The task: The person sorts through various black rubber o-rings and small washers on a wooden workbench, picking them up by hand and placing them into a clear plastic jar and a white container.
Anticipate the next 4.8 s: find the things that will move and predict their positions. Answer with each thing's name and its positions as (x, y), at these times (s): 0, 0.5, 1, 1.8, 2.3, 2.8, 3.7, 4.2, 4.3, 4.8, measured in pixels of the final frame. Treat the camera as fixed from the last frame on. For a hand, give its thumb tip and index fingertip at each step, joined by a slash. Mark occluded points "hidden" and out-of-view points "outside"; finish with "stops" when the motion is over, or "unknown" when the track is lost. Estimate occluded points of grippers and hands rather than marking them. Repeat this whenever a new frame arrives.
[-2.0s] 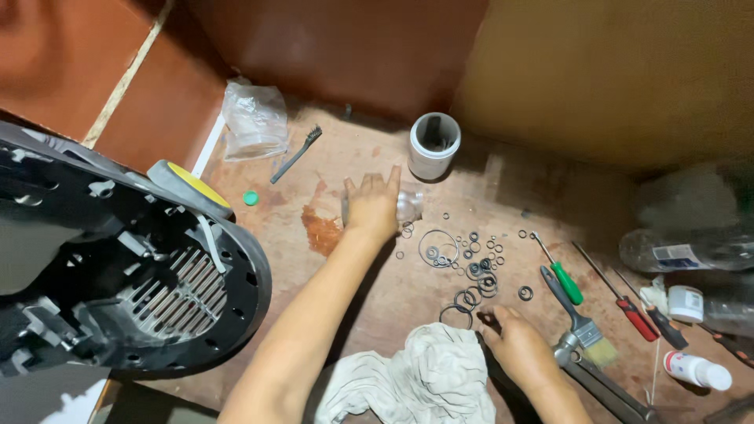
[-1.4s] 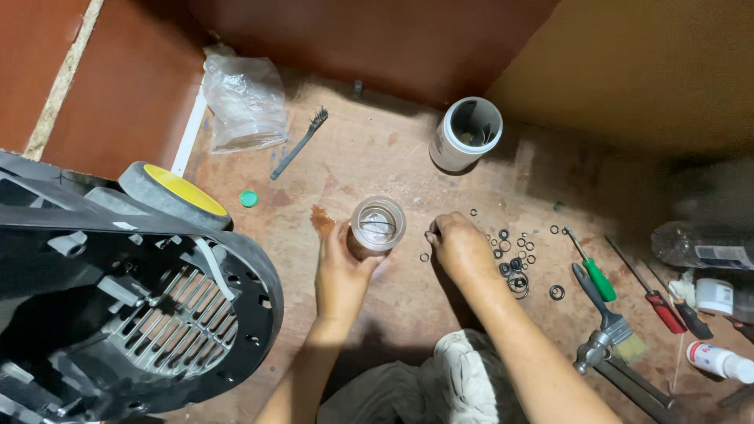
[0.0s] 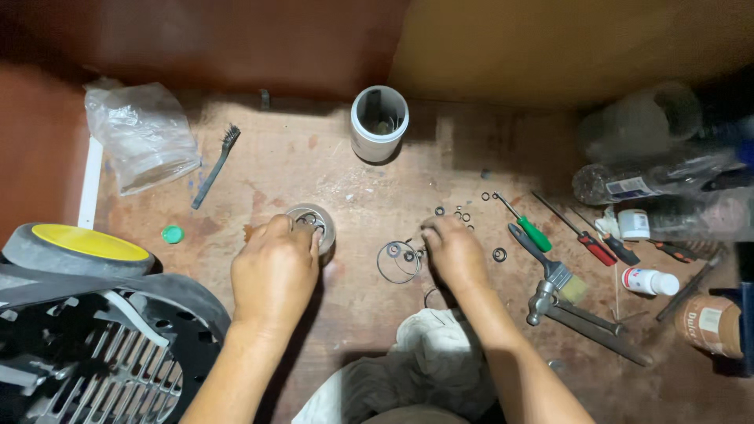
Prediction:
clear plastic jar: (313, 230) (313, 230) (313, 230) (313, 230) (313, 230) (313, 230) (349, 241) (376, 271) (378, 274) (398, 286)
large thin o-ring: (398, 261) (404, 264) (428, 253) (424, 265) (378, 243) (327, 219) (372, 230) (396, 236) stops
bunch of assorted black o-rings: (424, 250) (454, 260) (452, 254) (441, 262) (299, 250) (440, 259) stops
left hand: (316, 238)/(309, 238) (401, 272)/(396, 231) (434, 262)/(432, 201) (430, 263)/(435, 252) (283, 227)/(291, 225) (307, 215)/(309, 204) (344, 283)/(335, 277) (383, 315)/(371, 309) (382, 321)/(371, 320) (397, 319)/(401, 302)
right hand: (426, 233)/(424, 225) (506, 206)/(517, 198) (468, 257)/(466, 214) (444, 259)/(439, 249) (313, 237)/(310, 221) (362, 236)/(355, 217) (375, 249)/(369, 221) (400, 268)/(380, 241) (399, 271)/(380, 247) (438, 157)/(446, 141)

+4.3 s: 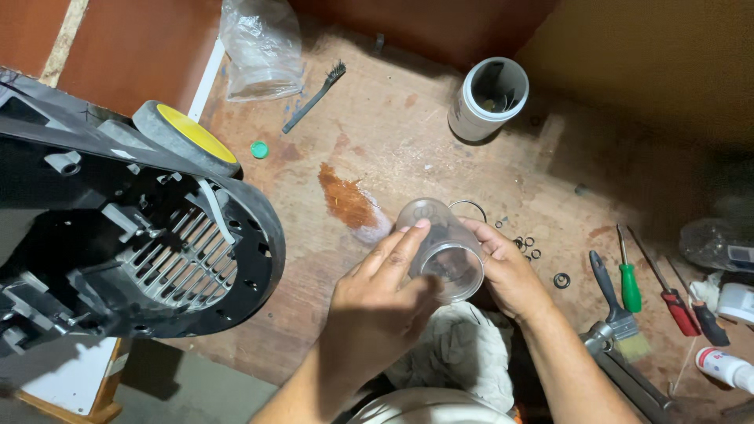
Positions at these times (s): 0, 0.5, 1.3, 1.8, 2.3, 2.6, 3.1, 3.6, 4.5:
clear plastic jar: (441, 249) (453, 267) (434, 264) stops
bunch of assorted black o-rings: (525, 247) (525, 247) (525, 247) (525, 247) (486, 273) (487, 276) (513, 281) stops
left hand: (440, 293)/(428, 288) (443, 298)/(454, 283) (348, 259)/(331, 240) stops
right hand: (464, 253)/(448, 223) (538, 153)/(552, 139) (466, 266)/(463, 264) (535, 255)/(536, 247) (491, 260)/(496, 256) (483, 264)/(484, 251) (497, 276)/(500, 274) (536, 253)/(537, 240) (539, 247)/(545, 240)

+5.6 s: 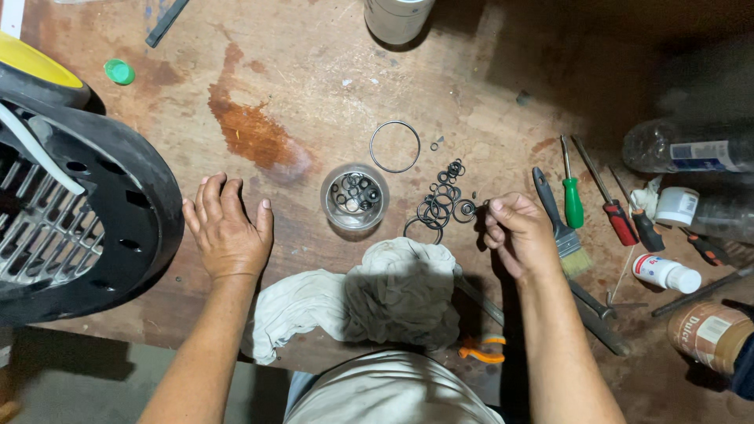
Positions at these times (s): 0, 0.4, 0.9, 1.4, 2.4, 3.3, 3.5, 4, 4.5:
right hand: (493, 203)/(496, 208) (502, 184)/(496, 180) (479, 195)/(485, 190) (477, 181)/(476, 190) (482, 190)/(482, 182) (437, 190)/(435, 174) (423, 196)/(421, 184) (430, 186)/(431, 175) (495, 187)/(491, 173)

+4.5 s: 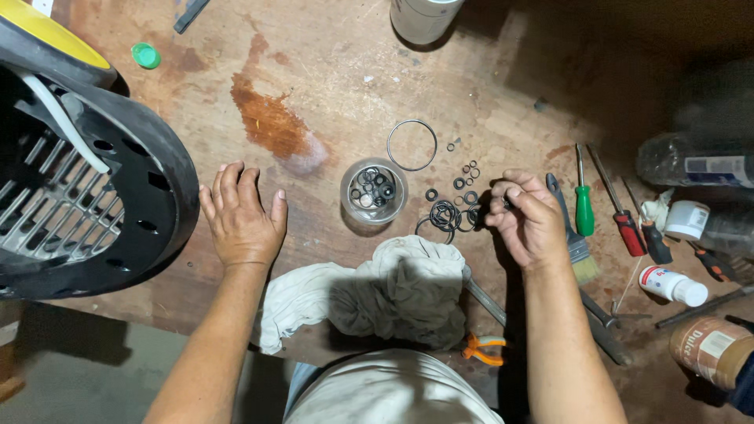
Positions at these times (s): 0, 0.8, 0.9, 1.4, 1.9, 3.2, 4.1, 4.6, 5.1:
bunch of assorted black o-rings: (444, 217) (444, 217) (444, 217) (444, 217) (444, 217) (450, 203) (376, 191) stops
right hand: (509, 191)/(506, 177) (469, 182)/(474, 170) (478, 180)/(483, 173) (481, 190)/(486, 181) (469, 222)/(473, 211) (455, 212)/(457, 207) (376, 206)/(379, 204) (490, 203)/(488, 201) (439, 218)/(445, 216)

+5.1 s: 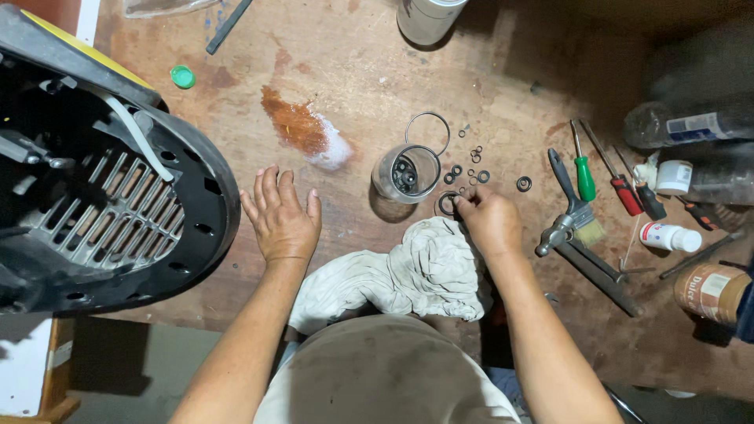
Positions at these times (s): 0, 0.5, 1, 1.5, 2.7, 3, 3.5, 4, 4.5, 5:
small white pill bottle: (664, 237) (664, 237) (664, 237) (671, 237) (446, 263) (445, 259) (440, 260) (423, 253) (438, 256) (429, 258)
white bottle cap: (690, 240) (690, 240) (690, 240) (693, 242) (472, 263) (470, 258) (485, 250) (511, 225) stops
bunch of small black o-rings: hidden hidden hidden hidden hidden hidden hidden (423, 254) (466, 243) (474, 254)
left hand: (314, 196)/(291, 175) (314, 196)/(290, 177) (311, 200)/(289, 178) (381, 260)/(385, 250) (442, 276)/(438, 253) (441, 272)/(434, 251) (444, 280)/(451, 246) (437, 280)/(439, 238) (448, 282)/(438, 246) (444, 288)/(446, 241)
right hand: (459, 202)/(463, 201) (445, 167)/(453, 149) (511, 236)/(514, 231) (676, 235)/(701, 240) (472, 261)/(477, 271) (468, 260)/(476, 272) (493, 262)/(478, 230) (507, 231)/(514, 217) (519, 233)/(463, 218) (511, 227)/(479, 237)

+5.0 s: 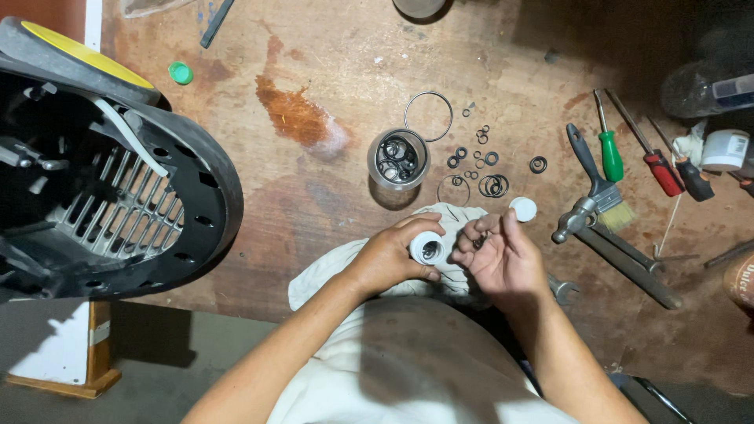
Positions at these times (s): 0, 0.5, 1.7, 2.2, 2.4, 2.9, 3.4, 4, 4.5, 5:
small white pill bottle: (425, 247) (481, 231) outside outside outside (362, 24) stops
bunch of small black o-rings: (478, 241) hidden (500, 68) (500, 68) (500, 68) (492, 78) stops
left hand: (440, 278)/(443, 229) (480, 271)/(483, 207) (323, 118)/(292, 96) (324, 120)/(293, 96) (323, 121)/(293, 95) (321, 118)/(292, 97) stops
right hand: (515, 213)/(479, 225) (487, 204)/(464, 243) (574, 45)/(588, 52) (591, 2)/(580, 29) (583, 16)/(591, 21) (495, 93)/(512, 68) (481, 100)/(485, 85) (496, 83)/(499, 63) (488, 90)/(490, 84) (544, 83)/(550, 82)

